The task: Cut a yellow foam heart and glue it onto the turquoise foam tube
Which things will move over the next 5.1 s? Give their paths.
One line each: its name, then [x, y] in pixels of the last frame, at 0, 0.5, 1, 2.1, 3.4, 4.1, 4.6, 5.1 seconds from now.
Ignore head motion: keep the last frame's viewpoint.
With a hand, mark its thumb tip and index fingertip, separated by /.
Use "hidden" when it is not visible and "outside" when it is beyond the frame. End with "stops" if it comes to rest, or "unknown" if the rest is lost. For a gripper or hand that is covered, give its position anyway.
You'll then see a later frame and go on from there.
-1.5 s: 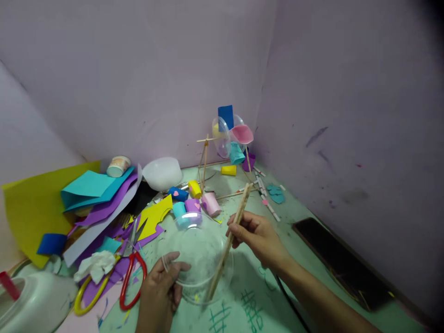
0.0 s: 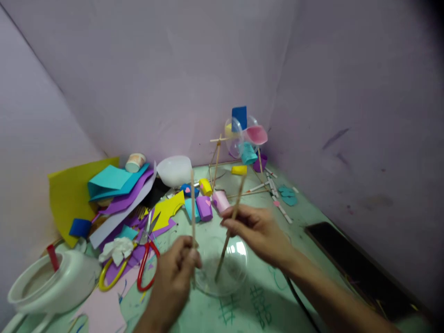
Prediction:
clear round plastic lid: [221, 265] [221, 265] [221, 265] [221, 265] [213, 263] [209, 259] stops
clear round plastic lid: [221, 267] [221, 267] [221, 267] [221, 267] [210, 258] [206, 255] stops
pale wooden chopstick: [194, 227] [175, 252] [191, 243] [179, 246] [181, 244] [177, 244] [180, 239] [182, 239]
wooden chopstick with darker end: [230, 228] [245, 251] [235, 262] [239, 258] hidden [273, 256] [261, 278] [273, 266]
left hand: [196, 249]/[196, 257] [189, 255]/[188, 266] [192, 261]/[192, 262] [189, 257]/[182, 255] [195, 257]/[188, 272] [192, 255]/[185, 271] [192, 257]/[184, 273] [197, 266]/[186, 282]
right hand: [228, 222]/[224, 222] [247, 231]/[247, 241] [235, 242]/[238, 254] [236, 243]/[238, 253] unknown

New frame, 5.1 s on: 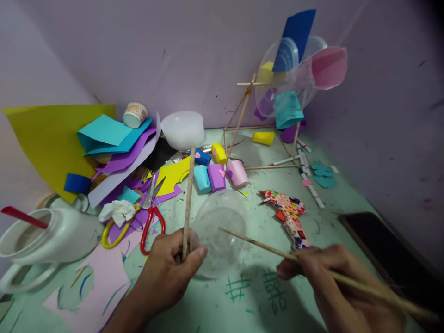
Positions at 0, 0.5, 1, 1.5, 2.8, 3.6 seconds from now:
clear round plastic lid: [219, 233] [218, 234] [213, 231] [207, 225] [151, 215] [200, 243]
clear round plastic lid: [219, 235] [218, 236] [213, 233] [208, 226] [151, 217] [200, 245]
pale wooden chopstick: [187, 213] [192, 215] [186, 207] hidden [84, 199] [155, 201]
wooden chopstick with darker end: [316, 268] [286, 266] [269, 277] [220, 229] [229, 212] [215, 221]
left hand: [204, 247]/[190, 263] [205, 256]/[191, 270] [214, 250]/[207, 257] [199, 242]/[207, 234] [146, 216]/[143, 212] [183, 235]/[183, 233]
right hand: [298, 260]/[290, 273] [254, 253]/[250, 253] [240, 257]/[231, 250] [235, 252]/[236, 251] [241, 239]/[233, 226] [225, 225]/[231, 213]

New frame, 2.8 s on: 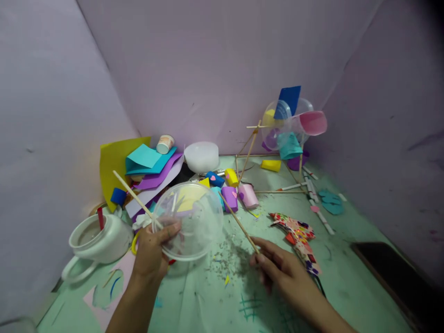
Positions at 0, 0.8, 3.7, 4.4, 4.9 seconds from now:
clear round plastic lid: [188, 220] [220, 250] [296, 305] [385, 308] [356, 300]
clear round plastic lid: [188, 222] [220, 252] [295, 306] [382, 310] [354, 302]
pale wooden chopstick: [142, 205] [185, 213] [222, 239] [177, 235] [177, 235]
wooden chopstick with darker end: [243, 228] [231, 236] [203, 244] [180, 233] [185, 227]
left hand: [180, 223]/[176, 221] [207, 242]/[205, 243] [206, 242]/[208, 242] [177, 251]/[169, 270] [264, 214]/[262, 200]
right hand: [254, 252]/[247, 243] [240, 239]/[245, 230] [307, 280]/[296, 258] [387, 281]/[381, 281] [359, 277]/[353, 269]

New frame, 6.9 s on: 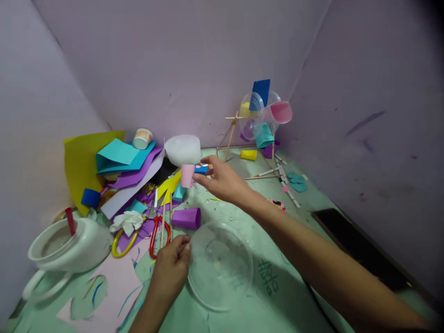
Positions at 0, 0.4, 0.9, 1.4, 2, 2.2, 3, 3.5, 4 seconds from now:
clear round plastic lid: [219, 265] [225, 264] [226, 265] [225, 258] [225, 256] [226, 256] [261, 211] [235, 263] [234, 266]
clear round plastic lid: [219, 267] [224, 267] [224, 267] [224, 260] [223, 257] [224, 258] [219, 249] [185, 199] [194, 206]
pink foam tube: [187, 176] [217, 182] stops
purple foam tube: [187, 218] [187, 218] [187, 218] [187, 218] [187, 218] [187, 218] [187, 218] [166, 191] [169, 191]
left hand: [191, 244]/[195, 245] [197, 244]/[198, 242] [196, 243]/[196, 250] [193, 241]/[193, 248] [191, 238]/[192, 248] [192, 238]/[193, 247] [192, 232]/[191, 233] [171, 215]/[162, 214] [171, 222]/[165, 218]
right hand: [198, 177]/[203, 168] [255, 230]/[248, 232] [250, 238]/[245, 237] [249, 239]/[241, 237] [250, 245]/[241, 230] [251, 242]/[243, 229] [286, 203]/[289, 199] [253, 237]/[253, 230] [254, 241]/[252, 232]

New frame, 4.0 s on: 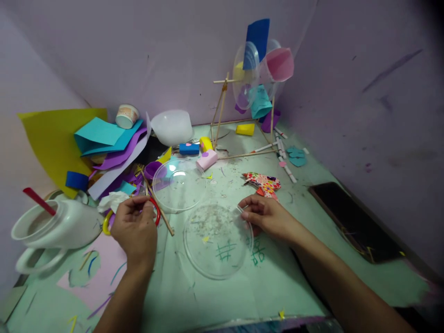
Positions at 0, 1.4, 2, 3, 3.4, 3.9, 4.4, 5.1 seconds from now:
clear round plastic lid: [219, 240] [217, 223] [225, 247] stops
left hand: [154, 202]/[148, 198] [179, 223]/[181, 215] [195, 260]/[208, 259] [212, 267]/[219, 254] [213, 268]/[219, 255] [214, 269]/[218, 257] [212, 262]/[219, 253] [196, 237]/[198, 234]
right hand: [240, 217]/[240, 209] [250, 214]/[245, 206] [273, 261]/[250, 262] [236, 247]/[223, 226] [240, 252]/[227, 255] [226, 238]/[225, 240] [261, 266]/[271, 288] [308, 215]/[306, 222]

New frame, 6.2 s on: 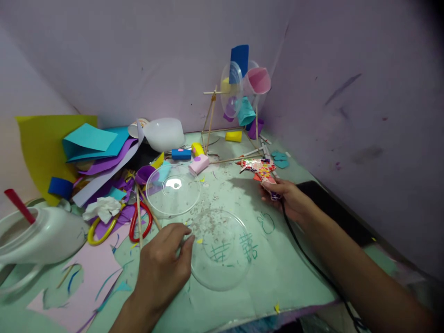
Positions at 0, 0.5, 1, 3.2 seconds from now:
pink foam tube: [199, 165] [199, 165] [199, 165] [172, 195]
colorful patterned glue gun: [262, 172] [257, 178] [261, 174] [245, 167]
left hand: [192, 238]/[193, 236] [176, 248]/[186, 237] [225, 206]/[227, 210] [182, 199]/[181, 191]
right hand: [261, 186]/[262, 183] [260, 185]/[258, 192] [263, 189]/[258, 188] unknown

